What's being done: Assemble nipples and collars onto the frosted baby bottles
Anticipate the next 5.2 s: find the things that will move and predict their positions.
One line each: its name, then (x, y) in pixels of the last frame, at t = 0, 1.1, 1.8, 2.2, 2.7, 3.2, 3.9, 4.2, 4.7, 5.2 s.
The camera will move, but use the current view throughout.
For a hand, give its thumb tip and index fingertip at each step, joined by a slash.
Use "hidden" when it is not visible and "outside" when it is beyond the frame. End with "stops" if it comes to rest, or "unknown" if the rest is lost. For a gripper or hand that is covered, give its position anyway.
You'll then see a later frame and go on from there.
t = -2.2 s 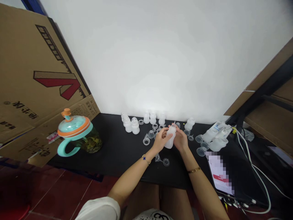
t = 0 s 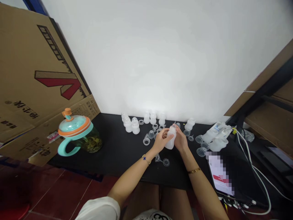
frosted baby bottle: (171, 138) (171, 139) (171, 138) (169, 138) (169, 138) (170, 138) (171, 139) (170, 139) (169, 136) (167, 133)
left hand: (174, 135)/(171, 130) (174, 135)/(171, 130) (174, 135)/(171, 131) (170, 131)/(172, 131) (171, 132)/(172, 130) (172, 133)/(173, 130) (174, 136)/(174, 131) (174, 136)/(173, 131) (170, 132)/(170, 129) (169, 131)/(167, 127)
right hand: (176, 128)/(174, 125) (175, 127)/(172, 127) (175, 128)/(172, 127) (176, 126)/(169, 127) (176, 127)/(170, 128) (176, 128)/(171, 129) (174, 130)/(171, 129) (173, 129)/(172, 130) (174, 127)/(168, 127) (173, 127)/(167, 127)

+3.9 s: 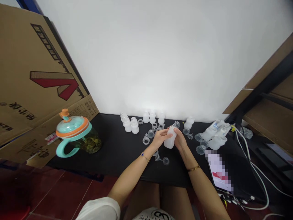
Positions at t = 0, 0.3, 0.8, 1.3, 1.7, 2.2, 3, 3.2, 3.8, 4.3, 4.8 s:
frosted baby bottle: (170, 137) (170, 138) (168, 135) (167, 132) (168, 131) (165, 131) (164, 132) stops
clear bottle cap: (186, 131) (186, 131) (186, 131) (186, 131) (186, 131) (186, 131) (180, 130) (177, 131) (173, 130) (172, 127) (172, 128)
left hand: (173, 135)/(173, 130) (173, 135)/(173, 130) (169, 130)/(170, 128) (169, 130)/(166, 126) (169, 130)/(167, 124) (166, 127)/(164, 123) (168, 129)/(167, 126) (168, 129)/(167, 127) (166, 127)/(166, 126) (164, 126)/(165, 126) (163, 125)/(167, 127)
right hand: (173, 128)/(171, 127) (172, 128)/(171, 128) (173, 125)/(167, 126) (172, 126)/(167, 126) (169, 127)/(166, 125) (167, 129)/(165, 125) (182, 131)/(179, 127) (177, 131)/(176, 126) (171, 132)/(170, 126) (174, 126)/(173, 125) (174, 125)/(170, 125)

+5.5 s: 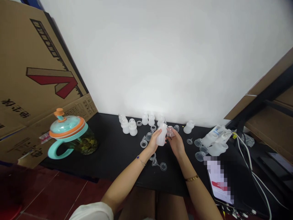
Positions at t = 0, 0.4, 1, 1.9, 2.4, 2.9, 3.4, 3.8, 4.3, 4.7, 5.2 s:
frosted baby bottle: (162, 135) (162, 135) (163, 135) (168, 144) (168, 142) (168, 143) stops
clear bottle cap: (170, 131) (172, 131) (172, 131) (180, 128) (175, 129) stops
left hand: (161, 129)/(164, 130) (161, 129)/(164, 130) (163, 130)/(166, 132) (173, 138)/(173, 141) (171, 137)/(172, 139) (171, 136)/(172, 139) (171, 136)/(173, 140) (171, 136)/(173, 139) (172, 137)/(173, 140) (173, 138)/(174, 140) (173, 139)/(174, 139)
right hand: (174, 129)/(170, 128) (174, 129)/(171, 127) (176, 129)/(173, 127) (185, 127)/(184, 124) (180, 128)/(178, 125) (179, 128)/(177, 126) (179, 129)/(177, 126) stops

